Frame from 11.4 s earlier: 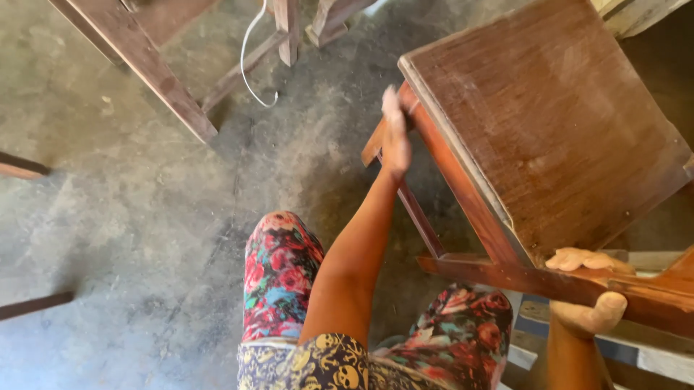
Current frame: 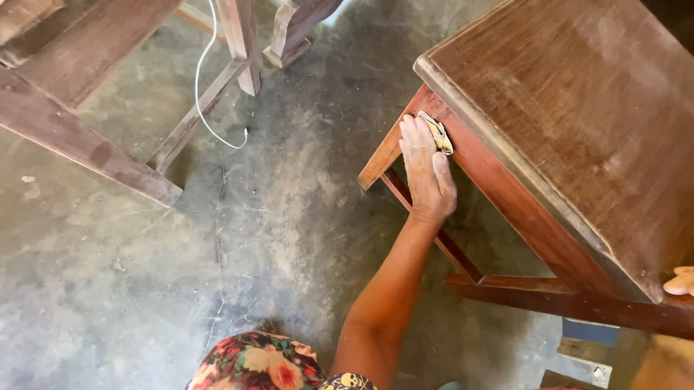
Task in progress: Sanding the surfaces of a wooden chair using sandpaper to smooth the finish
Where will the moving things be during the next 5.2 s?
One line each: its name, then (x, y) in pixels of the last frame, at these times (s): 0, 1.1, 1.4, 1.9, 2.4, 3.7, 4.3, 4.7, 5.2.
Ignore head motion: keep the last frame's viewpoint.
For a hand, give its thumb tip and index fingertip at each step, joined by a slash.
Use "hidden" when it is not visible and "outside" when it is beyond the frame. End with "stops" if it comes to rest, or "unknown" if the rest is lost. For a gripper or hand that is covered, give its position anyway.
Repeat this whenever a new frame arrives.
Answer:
folded piece of sandpaper: (436, 133) (405, 143) (414, 165) (412, 194) (391, 201) (400, 208) (411, 199) (391, 176) hidden
left hand: (443, 154)/(422, 118) (361, 139)/(390, 109) (390, 150)/(406, 127) (396, 185)/(419, 168) (367, 183)/(408, 171) (394, 200)/(383, 171) (388, 109)/(377, 86) (489, 103)/(492, 70) (455, 107)/(458, 76)

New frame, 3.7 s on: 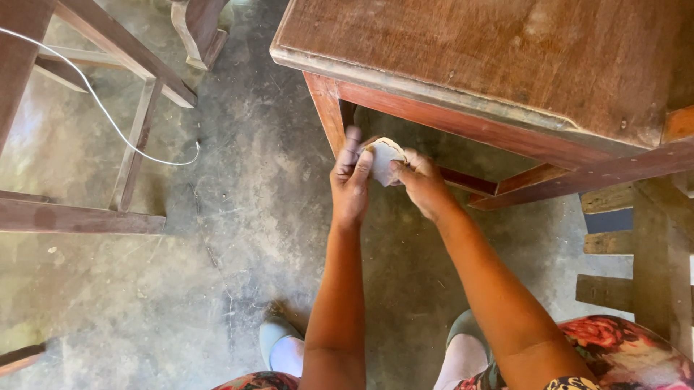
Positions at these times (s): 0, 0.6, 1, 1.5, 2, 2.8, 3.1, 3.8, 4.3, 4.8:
folded piece of sandpaper: (384, 160) (401, 143) (373, 127) hidden hidden hidden hidden hidden hidden hidden
left hand: (371, 156)/(349, 129) (285, 77)/(262, 57) (379, 17)/outside (348, 40)/outside (359, 28)/outside (357, 26)/outside (357, 19)/outside (355, 22)/outside (349, 24)/outside (374, 24)/outside
right hand: (389, 160)/(387, 155) (402, 146)/(401, 147) (371, 133)/(369, 125) (341, 135)/(348, 116) (329, 120)/(339, 98) (317, 115)/(333, 73) (328, 131)/(345, 97) (332, 134)/(348, 101) (340, 133)/(351, 106) (429, 154)/(423, 120)

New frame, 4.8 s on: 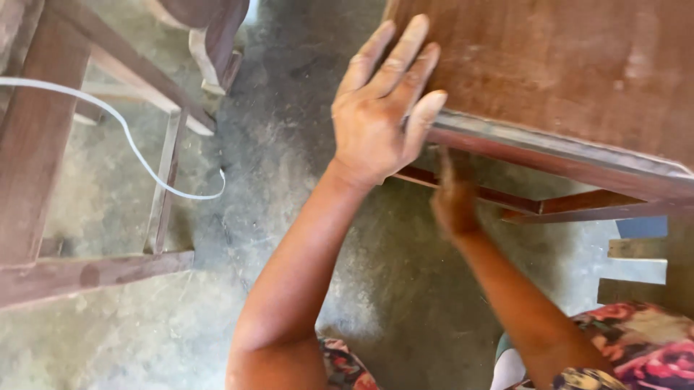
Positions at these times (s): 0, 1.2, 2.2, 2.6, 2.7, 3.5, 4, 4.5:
folded piece of sandpaper: hidden (507, 192) (439, 171) hidden hidden hidden (434, 177) (433, 186)
left hand: (447, 90)/(436, 45) (474, 79)/(445, 38) (472, 80)/(452, 51) (473, 87)/(458, 53) (470, 87)/(456, 55) (469, 80)/(444, 49) (462, 75)/(437, 56) (466, 80)/(439, 53)
right hand: (445, 179)/(442, 148) (489, 214)/(492, 185) (443, 193)/(440, 166) (430, 195)/(434, 171) (414, 191)/(416, 168) (409, 182)/(409, 165) (395, 186)/(398, 167) (392, 187)/(398, 168)

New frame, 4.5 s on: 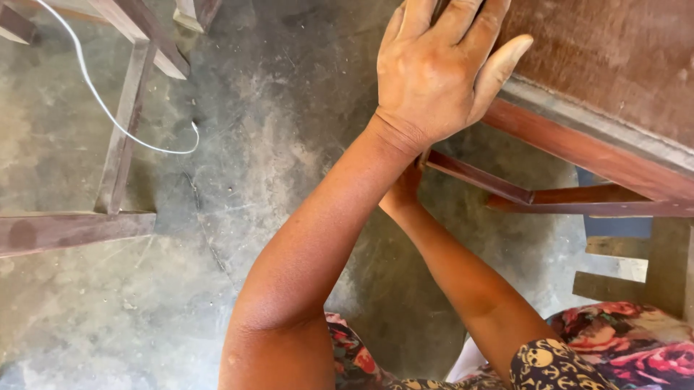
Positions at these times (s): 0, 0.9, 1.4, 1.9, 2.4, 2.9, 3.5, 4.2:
folded piece of sandpaper: (423, 158) hidden hidden hidden hidden hidden (512, 180) (493, 171)
left hand: (527, 27)/outside (537, 28)/(514, 0) (531, 26)/(516, 5) (542, 29)/(526, 1) (539, 35)/outside (537, 29)/outside (531, 35)/outside (535, 41)/outside
right hand: (379, 156)/(389, 135) (488, 188)/(511, 165) (477, 177)/(481, 155) (449, 167)/(454, 143) (496, 189)/(505, 164) (499, 201)/(512, 175) (504, 196)/(524, 171) (472, 187)/(497, 162)

